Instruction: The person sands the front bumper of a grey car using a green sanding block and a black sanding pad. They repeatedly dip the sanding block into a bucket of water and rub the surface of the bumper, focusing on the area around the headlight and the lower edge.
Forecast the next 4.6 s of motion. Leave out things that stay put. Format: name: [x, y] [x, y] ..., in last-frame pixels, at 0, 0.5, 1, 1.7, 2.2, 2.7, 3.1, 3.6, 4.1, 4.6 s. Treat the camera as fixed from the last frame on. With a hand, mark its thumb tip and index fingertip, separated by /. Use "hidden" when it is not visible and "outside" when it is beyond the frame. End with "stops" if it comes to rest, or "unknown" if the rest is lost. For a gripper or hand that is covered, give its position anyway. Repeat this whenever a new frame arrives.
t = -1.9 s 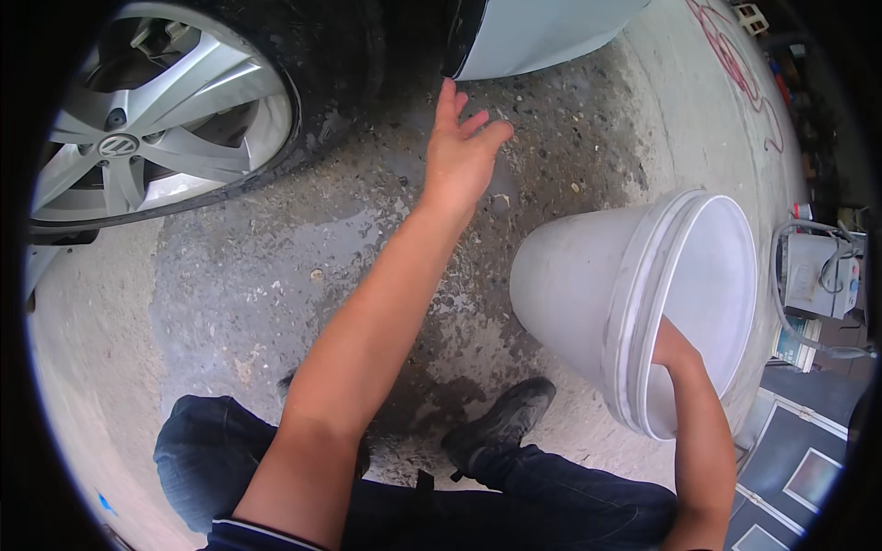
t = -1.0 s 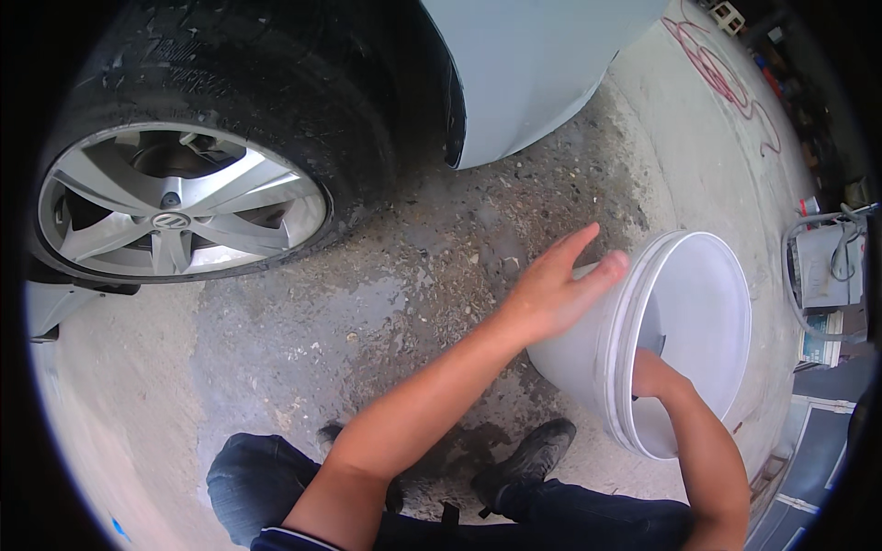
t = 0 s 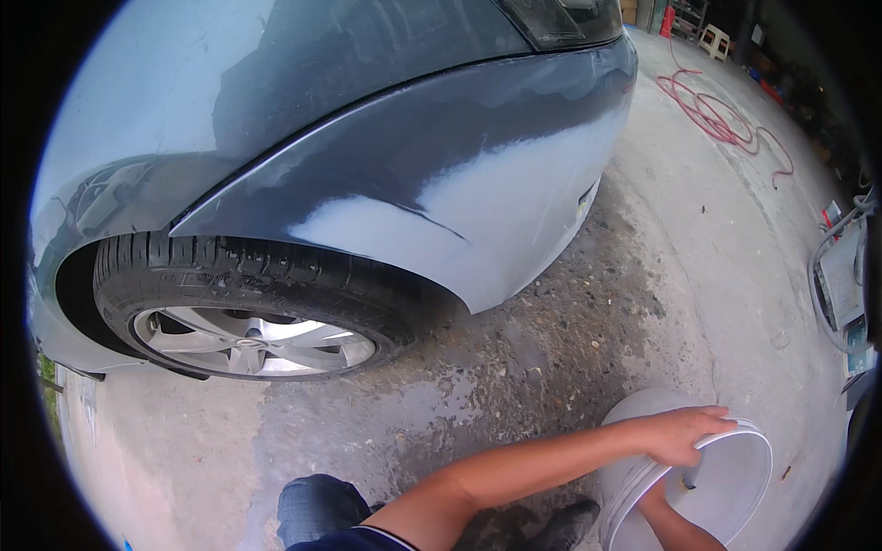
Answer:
green sanding block wrapped in black sandpaper: hidden [709, 420] [537, 177] [473, 282] [415, 272] [387, 234] [426, 248] [462, 273] [445, 257] [341, 218]
left hand: [687, 458]/[733, 426] [665, 424]/[684, 384] [309, 258]/[398, 257] unknown
right hand: [615, 473]/[631, 449] [705, 451]/[731, 407] [519, 278]/[592, 124] [429, 266]/[516, 270] [332, 259]/[457, 275] [278, 232]/[442, 233] [355, 240]/[481, 244] [395, 261]/[500, 268] [369, 244]/[497, 253] [249, 241]/[395, 205]

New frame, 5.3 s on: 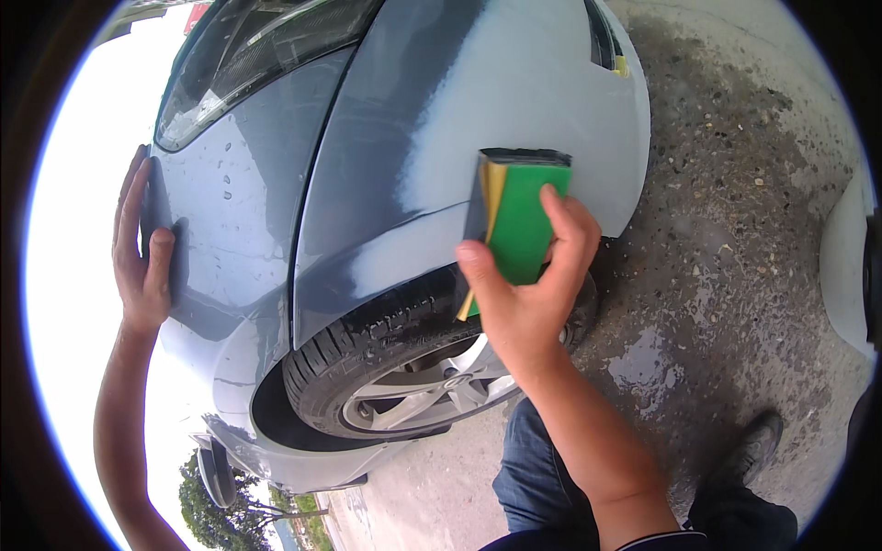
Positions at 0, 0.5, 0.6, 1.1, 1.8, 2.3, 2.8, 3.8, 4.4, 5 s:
green sanding block wrapped in black sandpaper: [514, 225] [458, 196] [494, 183] [504, 174] [414, 178] [609, 205] [625, 217] [526, 222] [626, 217] [559, 227]
right hand: [468, 241]/[549, 187] [402, 250]/[486, 165] [444, 235]/[524, 148] [424, 217]/[512, 127] [375, 245]/[450, 136] [573, 211]/[635, 179] [606, 213]/[647, 197] [493, 266]/[564, 217] [603, 224]/[632, 217] [542, 264]/[588, 223]

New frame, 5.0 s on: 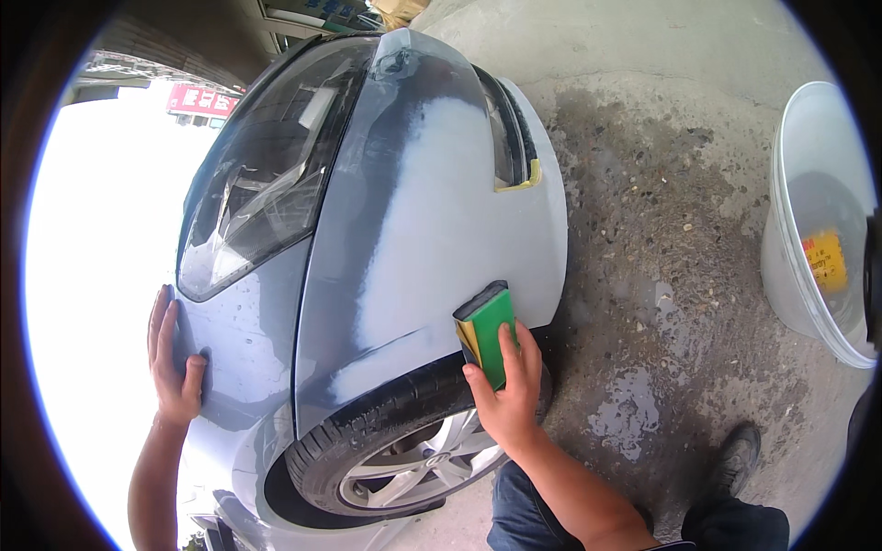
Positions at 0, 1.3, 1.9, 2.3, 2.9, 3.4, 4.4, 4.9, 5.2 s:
green sanding block wrapped in black sandpaper: [488, 331] [485, 273] [451, 258] [427, 312] [452, 188] [481, 163] [505, 233] [509, 250] [544, 180]
right hand: [479, 361]/[510, 323] [473, 316]/[502, 267] [454, 309]/[467, 246] [438, 358]/[440, 297] [450, 227]/[471, 177] [476, 194]/[497, 161] [495, 265]/[522, 228] [498, 286]/[529, 251] [539, 196]/[555, 188]

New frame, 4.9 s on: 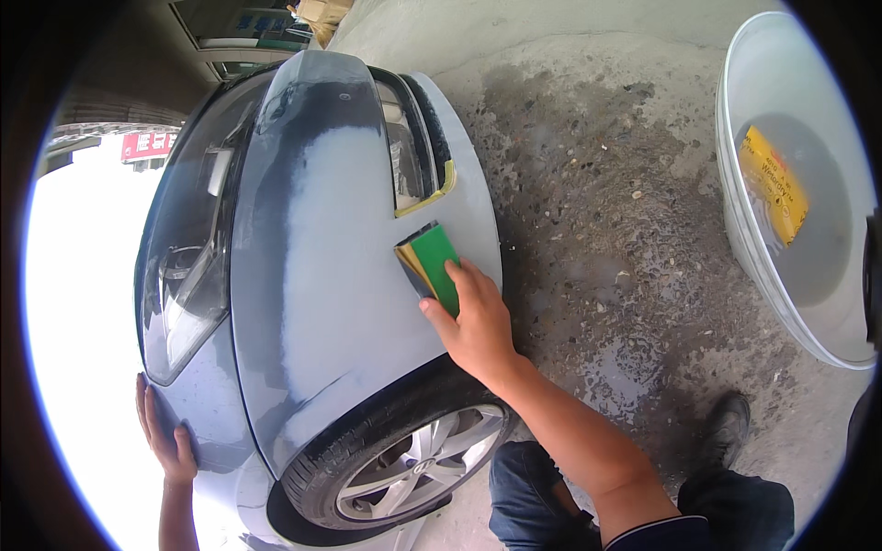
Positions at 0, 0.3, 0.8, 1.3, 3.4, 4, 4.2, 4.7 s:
green sanding block wrapped in black sandpaper: [431, 266] [465, 177] [466, 185] [455, 261] [491, 250] [399, 309] [391, 321] [452, 287]
right hand: [426, 304]/[453, 262] [461, 196]/[481, 181] [457, 203]/[482, 193] [444, 292]/[475, 259] [488, 275]/[506, 245] [393, 352]/[419, 304] [392, 364]/[415, 313] [440, 324]/[464, 282]

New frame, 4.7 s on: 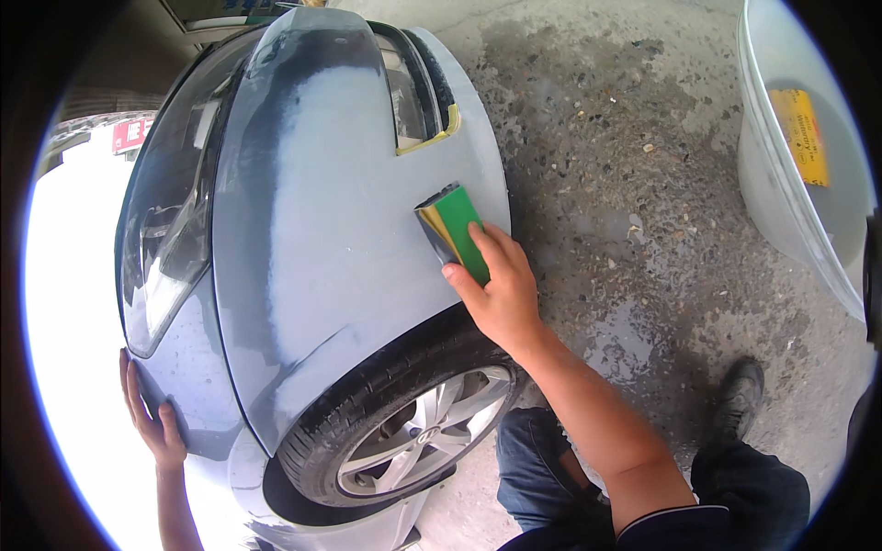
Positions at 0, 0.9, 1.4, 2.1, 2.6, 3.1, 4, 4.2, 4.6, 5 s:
green sanding block wrapped in black sandpaper: [456, 233] [442, 250] [406, 282] [418, 253] [484, 214] [521, 142] [815, 122] hidden [777, 42] hidden
right hand: [444, 274]/[470, 228] [443, 279]/[472, 234] [418, 310]/[445, 257] [414, 304]/[438, 248] [482, 232]/[503, 200] [552, 95]/[497, 122] [828, 161]/[801, 92] [811, 129]/[782, 79] [788, 116]/[758, 76] unknown

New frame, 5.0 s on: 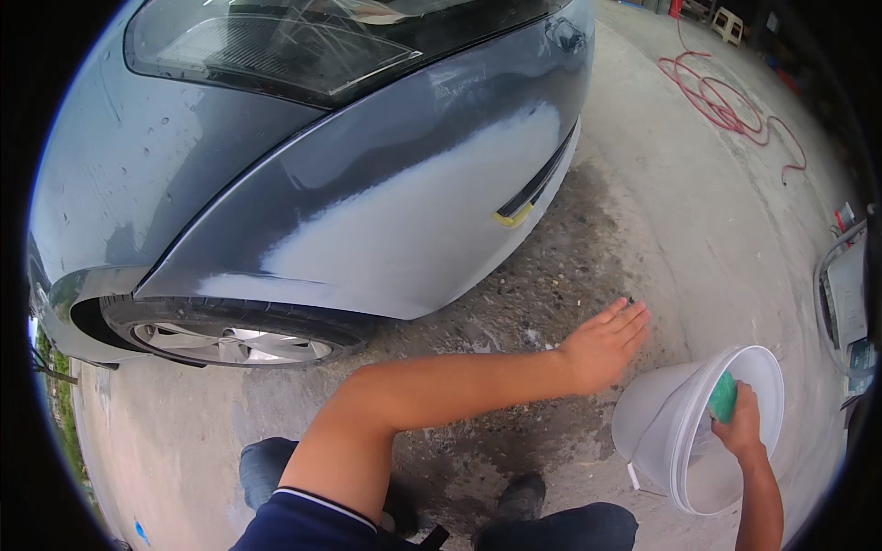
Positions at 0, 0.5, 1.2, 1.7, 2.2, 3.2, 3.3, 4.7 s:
green sanding block wrapped in black sandpaper: [722, 398] [596, 156] [527, 290] [528, 280] [481, 261] [528, 165] [522, 175] [534, 138]
left hand: [621, 371]/[644, 326] [424, 264]/[459, 193] [476, 224]/[520, 153] [368, 322]/[417, 253] [454, 227]/[499, 164] outside stops
right hand: [717, 423]/[731, 385] [618, 217]/[638, 129] [538, 290]/[524, 278] [543, 279]/[527, 269] [459, 267]/[505, 246] [536, 150]/[533, 167] [528, 159]/[528, 173] [504, 155]/[556, 144]

